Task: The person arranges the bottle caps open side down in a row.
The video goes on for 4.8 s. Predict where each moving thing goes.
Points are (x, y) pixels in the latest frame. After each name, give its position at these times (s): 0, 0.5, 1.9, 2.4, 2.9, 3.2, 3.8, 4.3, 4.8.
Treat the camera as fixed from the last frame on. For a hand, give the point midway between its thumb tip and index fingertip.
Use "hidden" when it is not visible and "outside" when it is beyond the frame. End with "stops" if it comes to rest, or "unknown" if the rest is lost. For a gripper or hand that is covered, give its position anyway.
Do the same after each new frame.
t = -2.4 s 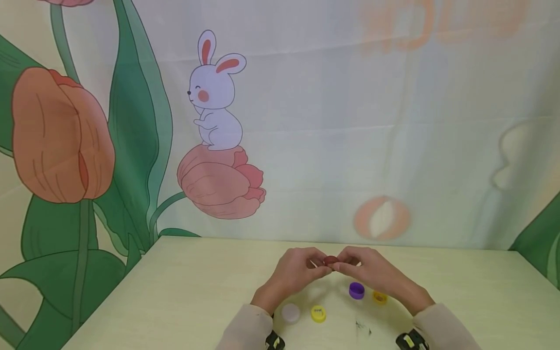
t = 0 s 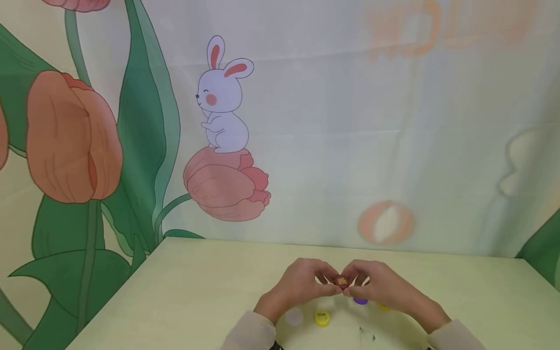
brown bottle cap: (341, 282) (346, 298) (343, 316) stops
left hand: (336, 277) (338, 292) (335, 307) (333, 307) (338, 289) (344, 283) (350, 280) (349, 284) (350, 286)
right hand: (337, 278) (341, 293) (340, 310) (340, 308) (344, 290) (349, 282) (357, 280) (358, 284) (357, 288)

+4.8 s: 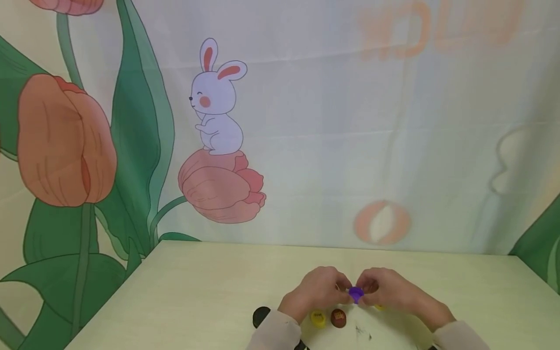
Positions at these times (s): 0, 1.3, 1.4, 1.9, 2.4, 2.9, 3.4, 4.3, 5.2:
purple bottle cap: (355, 294) (350, 274) (352, 275) (351, 276) (350, 277) (352, 278) (354, 283) (361, 308) (359, 314)
left hand: (346, 285) (344, 269) (344, 270) (345, 270) (345, 273) (345, 274) (346, 280) (349, 301) (347, 304)
right hand: (352, 288) (349, 270) (349, 270) (350, 270) (347, 271) (346, 276) (348, 281) (356, 302) (356, 307)

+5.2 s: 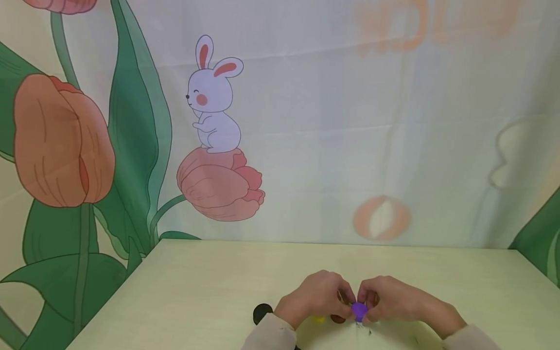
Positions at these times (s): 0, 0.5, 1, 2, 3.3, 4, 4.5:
orange-yellow bottle cap: (380, 297) (380, 297) (380, 297) (379, 296) (366, 275) stops
left hand: (347, 300) (351, 287) (362, 281) (368, 288) (359, 273) (361, 267) (360, 267)
right hand: (356, 304) (362, 285) (372, 278) (375, 289) (364, 270) stops

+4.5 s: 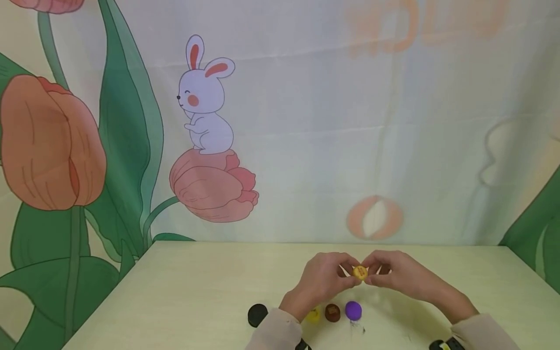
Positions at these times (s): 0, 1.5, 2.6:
orange-yellow bottle cap: (361, 272) (370, 304) (368, 314)
left hand: (354, 267) (360, 297) (358, 305)
right hand: (355, 267) (368, 296) (367, 304)

